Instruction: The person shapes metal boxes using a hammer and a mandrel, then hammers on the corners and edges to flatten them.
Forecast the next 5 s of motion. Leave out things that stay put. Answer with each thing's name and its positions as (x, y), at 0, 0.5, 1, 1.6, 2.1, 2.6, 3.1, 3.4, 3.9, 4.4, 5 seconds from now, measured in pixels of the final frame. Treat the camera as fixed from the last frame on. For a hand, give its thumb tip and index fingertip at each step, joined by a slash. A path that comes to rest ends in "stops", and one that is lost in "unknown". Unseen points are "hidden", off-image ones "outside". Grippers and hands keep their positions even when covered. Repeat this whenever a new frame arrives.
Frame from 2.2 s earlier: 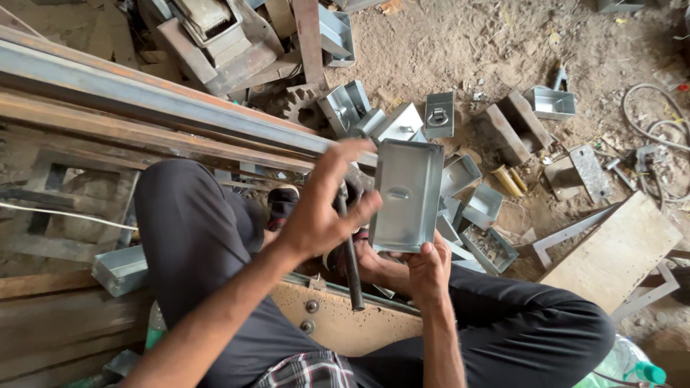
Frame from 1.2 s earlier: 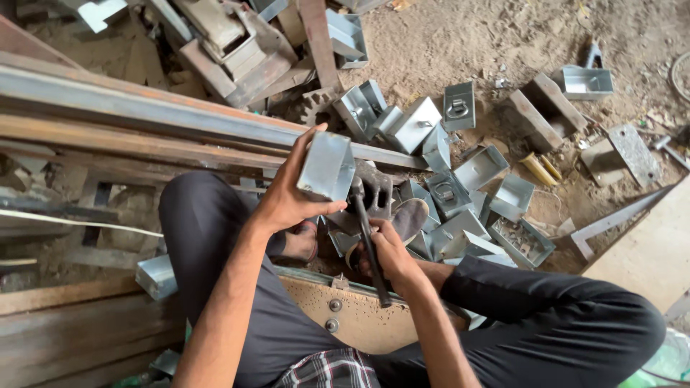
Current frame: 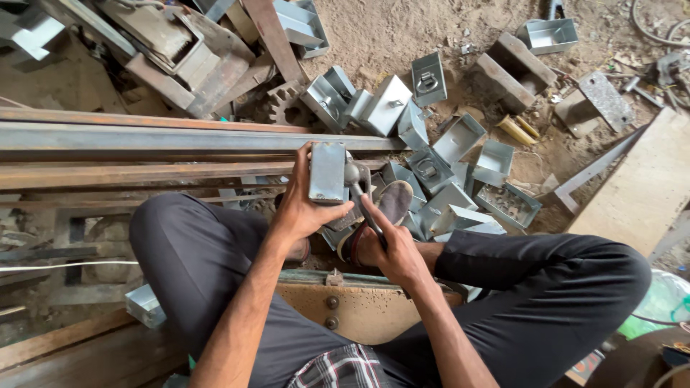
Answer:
rectangular galvanized metal box: (328, 172) (332, 173) (308, 167) (303, 183) (308, 183) (312, 191) (315, 193) (315, 192) (314, 208) (325, 214) (323, 177)
ball-peen hammer with dark handle: (373, 221) (374, 241) (380, 232) (400, 223) (381, 233) (339, 220) (321, 221) (320, 225) (378, 252) (382, 249) (370, 233)
left hand: (353, 211)/(312, 141) (354, 210)/(311, 139) (329, 179)/(281, 141) (281, 160)/(271, 187) (311, 156)/(304, 167) (311, 164)/(306, 179) (315, 166)/(310, 181) (317, 165)/(311, 179) (323, 222)/(325, 178) (341, 234)/(328, 166) (339, 185)/(321, 159)
right hand: (368, 233)/(368, 192) (371, 248)/(367, 205) (381, 240)/(392, 200) (404, 224)/(425, 189) (386, 229)/(407, 192) (378, 220)/(399, 177) (365, 223)/(377, 179) (357, 221)/(366, 178) (395, 237)/(407, 208) (391, 241)/(410, 207) (395, 229)/(409, 191)

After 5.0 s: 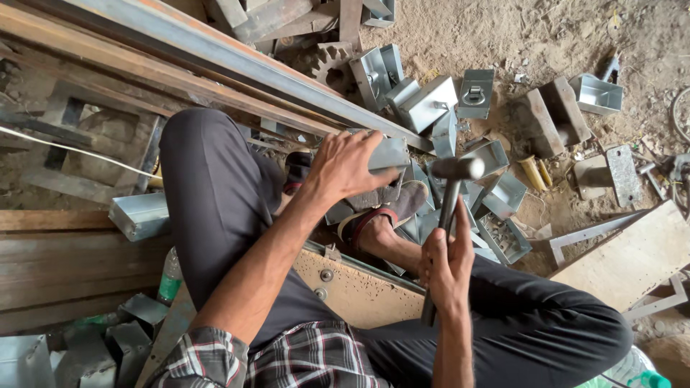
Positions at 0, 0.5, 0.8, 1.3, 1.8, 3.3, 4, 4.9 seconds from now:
rectangular galvanized metal box: (372, 155) (373, 156) (376, 158) (373, 156) (373, 190) (373, 149) (374, 151) (383, 147)
ball-peen hammer with dark handle: (444, 228) (422, 210) (434, 215) (430, 223) (418, 234) (439, 206) (408, 224) (395, 200)
left hand: (386, 169)/(375, 137) (383, 180)/(373, 139) (383, 180)/(374, 139) (387, 178)/(376, 132) (381, 217)/(367, 155) (392, 176)/(349, 132) (391, 177)/(348, 132) (399, 180)/(351, 131)
right hand: (438, 230)/(461, 198) (417, 211)/(436, 175) (428, 224)/(453, 188) (430, 222)/(448, 192) (413, 230)/(429, 200) (428, 210)/(428, 206) (400, 215)/(404, 224) (379, 190)/(387, 204)

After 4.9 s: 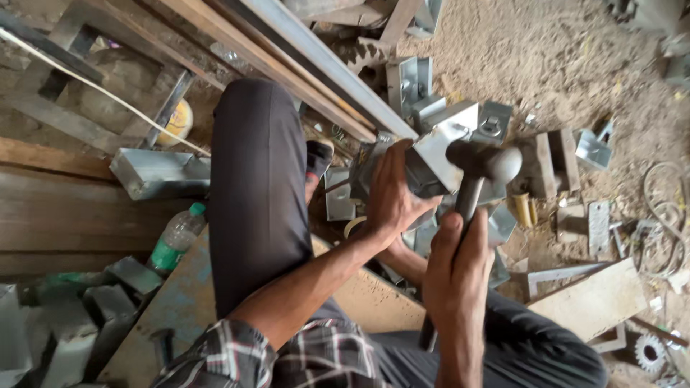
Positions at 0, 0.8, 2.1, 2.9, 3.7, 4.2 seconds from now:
rectangular galvanized metal box: (433, 164) (443, 170) (394, 171) (395, 168) (394, 200) (430, 169)
ball-peen hammer with dark handle: (459, 226) (454, 264) (466, 247) (452, 227) (434, 289) (425, 284)
left hand: (439, 199)/(406, 141) (439, 203)/(420, 138) (395, 164)/(404, 151) (396, 163)/(409, 140) (385, 229)/(395, 169) (423, 212)/(412, 131)
right hand: (447, 214)/(445, 227) (459, 247)/(442, 255) (467, 248)/(456, 248) (461, 210)/(451, 215) (452, 265)/(432, 269) (442, 259)/(422, 265)

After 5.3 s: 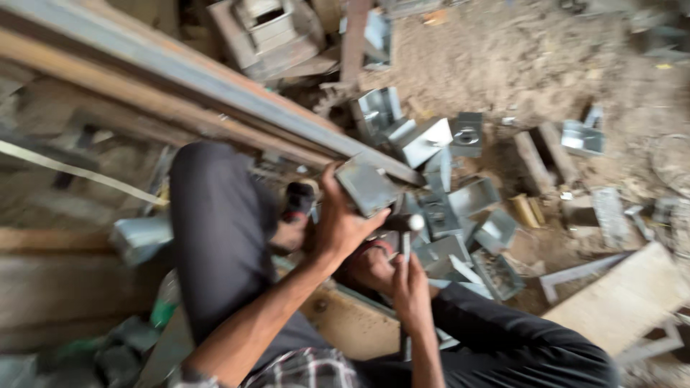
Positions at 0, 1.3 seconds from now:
rectangular galvanized metal box: (365, 186) (369, 173)
left hand: (387, 211)/(338, 159) (388, 193)/(358, 146)

